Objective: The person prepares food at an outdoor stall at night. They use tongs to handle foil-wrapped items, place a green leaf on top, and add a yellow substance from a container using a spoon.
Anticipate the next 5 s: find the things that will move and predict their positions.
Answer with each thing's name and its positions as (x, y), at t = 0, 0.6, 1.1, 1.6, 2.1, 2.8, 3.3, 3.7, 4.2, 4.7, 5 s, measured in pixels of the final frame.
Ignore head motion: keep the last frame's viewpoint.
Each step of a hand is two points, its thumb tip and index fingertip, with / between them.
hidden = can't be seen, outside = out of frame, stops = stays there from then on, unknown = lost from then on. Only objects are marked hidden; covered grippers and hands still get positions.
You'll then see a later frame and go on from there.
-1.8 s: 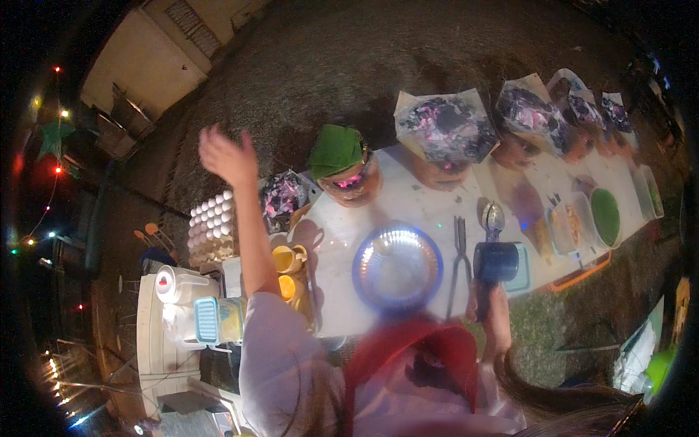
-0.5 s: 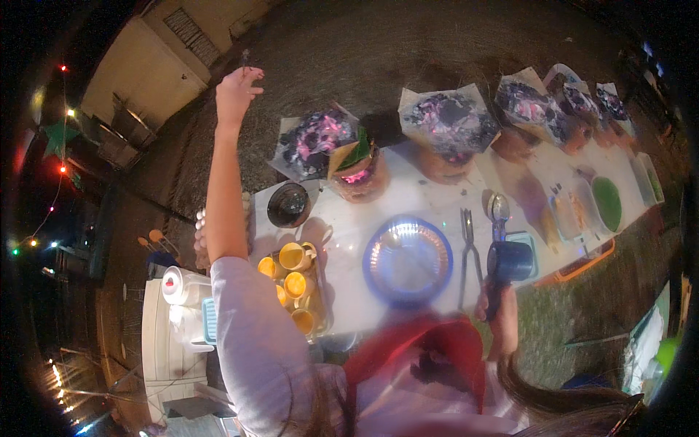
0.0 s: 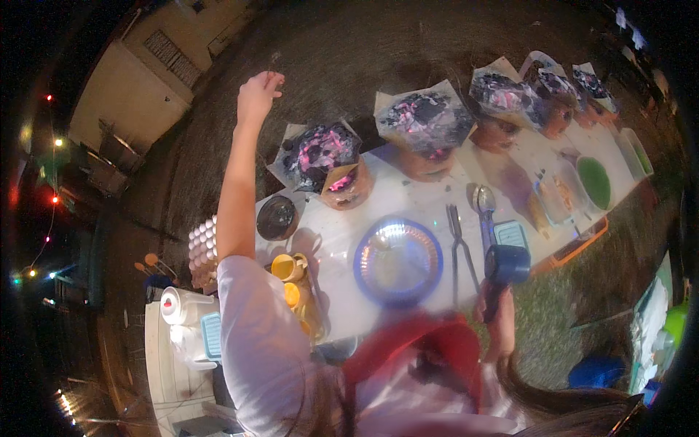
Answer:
metal tray of glowing charcoal: (317, 153) (359, 137) stops
metal tray of glowing charcoal: (423, 118) (423, 118) (423, 118) (428, 101) (426, 80) (418, 110) (412, 93) (427, 119) (440, 117) stops
dark blue measuring cup: (508, 263) (522, 256) (509, 235) (532, 238) (526, 228) (524, 234) (525, 238) (532, 245) (579, 262) (577, 201) (573, 193)
left hand: (275, 76)/(279, 81) (328, 54)/(285, 32) (414, 43)/(393, 45) (383, 19)/(385, 21) outside (381, 32)/(382, 34) (366, 5)/(369, 8) (397, 35)/(396, 38) (412, 44)/(388, 45) (510, 43)/(479, 18) (507, 31)/(477, 19)
right hand: (511, 286)/(483, 284) (519, 277)/(508, 276) (510, 255)/(515, 242) (529, 250)/(534, 248) (524, 243)/(530, 236) (522, 251)/(529, 241) (521, 254)/(529, 246) (528, 261)/(534, 255) (569, 269)/(573, 265) (574, 213)/(574, 208) (571, 205)/(570, 199)

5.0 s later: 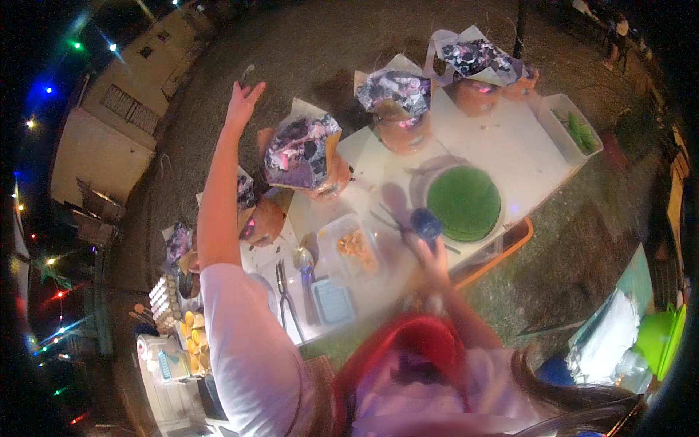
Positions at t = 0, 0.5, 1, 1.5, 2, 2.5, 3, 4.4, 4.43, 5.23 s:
metal tray of glowing charcoal: (300, 150) (280, 129) (279, 137) (299, 141) (340, 115) stops
metal tray of glowing charcoal: (393, 91) (393, 91) (393, 91) (393, 91) (393, 91) (377, 56) (390, 78) (367, 99) (366, 98) (381, 114)
dark blue measuring cup: (426, 224) (436, 225) (435, 228) (435, 239) (490, 200) (507, 189) (501, 187) (552, 165) (552, 163) (519, 156)
left hand: (257, 82)/(239, 83) (208, 47)/(218, 47) (222, 49)/(229, 49) (253, 86)/(252, 80) (377, 21)/(345, 12) outside outside/(352, 6) outside/(269, 2) outside/(267, 2) outside/(292, 5)
right hand: (420, 241)/(424, 232) (429, 243)/(432, 235) (427, 248)/(430, 240) (427, 254)/(432, 244) (486, 212)/(488, 204) (509, 200)/(507, 194) (507, 196)/(506, 190) (549, 170)/(555, 173) (548, 167)/(555, 171) (523, 166)/(528, 157)

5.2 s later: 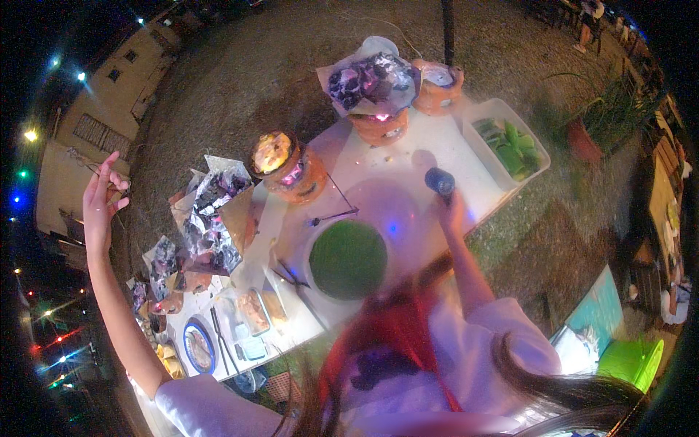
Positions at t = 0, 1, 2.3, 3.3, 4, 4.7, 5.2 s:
dark blue measuring cup: (440, 181) (415, 205) stops
green banana leaf piece: hidden hidden hidden hidden (511, 132) (530, 135) (507, 153)
right hand: (438, 198)/(445, 187) (412, 221)/(417, 206) (519, 136)/(515, 136) (534, 144)/(538, 143) (522, 137)/(521, 137) (527, 131)/(526, 131) (503, 171)/(507, 162)

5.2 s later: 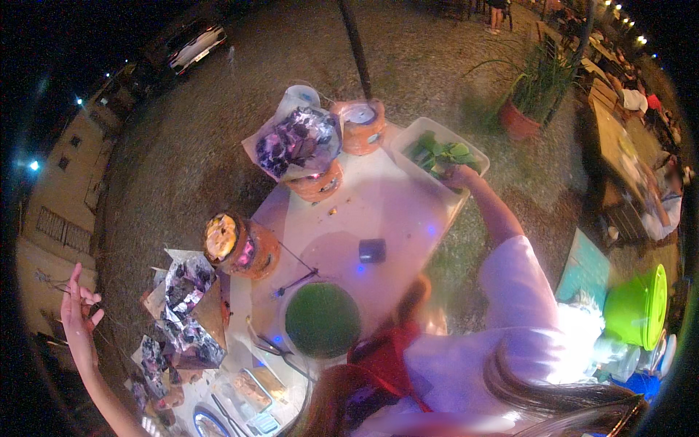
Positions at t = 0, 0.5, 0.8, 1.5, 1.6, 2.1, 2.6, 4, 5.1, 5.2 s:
metal tray of glowing charcoal: (190, 305) (187, 302) (182, 308) (185, 309) (184, 309) (183, 310) (179, 309) (224, 221) stops
metal tray of glowing charcoal: (295, 142) (295, 142) (295, 142) (295, 142) (295, 142) (295, 142) (295, 142) (278, 122) (343, 105) (347, 107)
green banana leaf piece: (446, 166) (402, 164) (246, 208) (226, 220) (225, 220) (233, 220) (224, 230) hidden hidden hidden
left hand: (73, 286)/(76, 267) (71, 285)/(76, 270) (75, 281)/(83, 271) (87, 268)/(98, 267) (88, 269)/(98, 267) (84, 278)/(93, 274) (74, 272)/(82, 260) (168, 195)/(151, 194) (270, 369)/(255, 374) (272, 367)/(259, 372)
right hand: (447, 185)/(449, 175) (417, 175)/(408, 159) (262, 201)/(247, 187) (239, 210)/(233, 213) (239, 211)/(233, 215) (237, 210)/(226, 207) (222, 198)/(214, 195) (255, 42)/(256, 47) (335, 45)/(338, 50) (342, 51)/(343, 56)

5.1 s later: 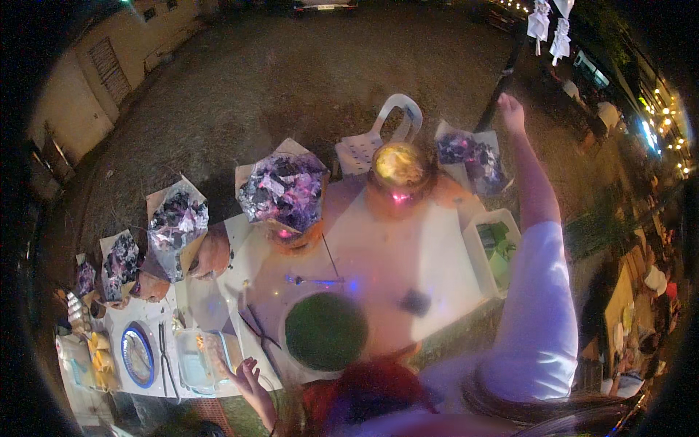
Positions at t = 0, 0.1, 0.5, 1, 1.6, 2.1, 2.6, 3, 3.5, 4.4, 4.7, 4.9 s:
metal tray of glowing charcoal: (472, 156) (472, 160) (472, 162) (470, 158) (470, 158) (470, 158) (470, 158) (474, 158) (456, 157) (404, 157) (399, 153) (399, 153)
green banana leaf piece: hidden hidden hidden hidden (494, 254) (441, 188) (406, 169) (406, 169) (406, 169) hidden hidden hidden
left hand: (243, 366)/(222, 358) (244, 362)/(225, 354) (259, 348)/(234, 332) (278, 332)/(257, 314) (254, 338)/(239, 317) (258, 339)/(249, 322) (255, 358)/(247, 345) (284, 359)/(269, 344) (278, 366)/(266, 350) (261, 385)/(250, 372) (254, 397)/(251, 386) (209, 410)/(213, 399)
right hand: (501, 95)/(498, 100) (501, 104)/(496, 108) (502, 119)/(498, 122) (511, 118)/(521, 113) (486, 277)/(492, 267) (454, 178)/(452, 171) (478, 110)/(493, 92) (500, 106)/(502, 101) unknown

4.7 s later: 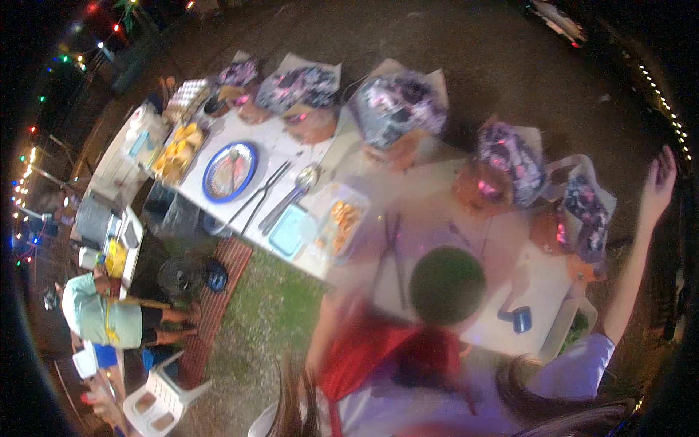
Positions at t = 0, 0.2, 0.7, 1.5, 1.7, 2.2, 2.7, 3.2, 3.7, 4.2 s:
clear tub of orange egg pieces: (342, 223) (342, 223) (339, 225) (371, 259) (360, 247) (313, 227) stops
light blue plastic lid: hidden hidden hidden (348, 229) (333, 221) (306, 180) (272, 183) (262, 188) stops
left hand: (354, 292)/(357, 281) (304, 274)/(313, 266) (267, 227)/(272, 217) (327, 226)/(323, 216) (316, 214)/(313, 201) (289, 173)/(287, 166) (252, 178)/(251, 175) (243, 188)/(243, 187) (241, 188)/(241, 186) (247, 190)/(246, 188)
right hand: (654, 162)/(662, 151) (558, 135)/(555, 118) (361, 233)/(369, 238) (403, 273)/(405, 278) (389, 264)/(393, 268) (349, 210)/(364, 201) (345, 228)/(345, 210) (318, 235)/(316, 231) (348, 200)/(349, 202) (333, 234)/(341, 228)

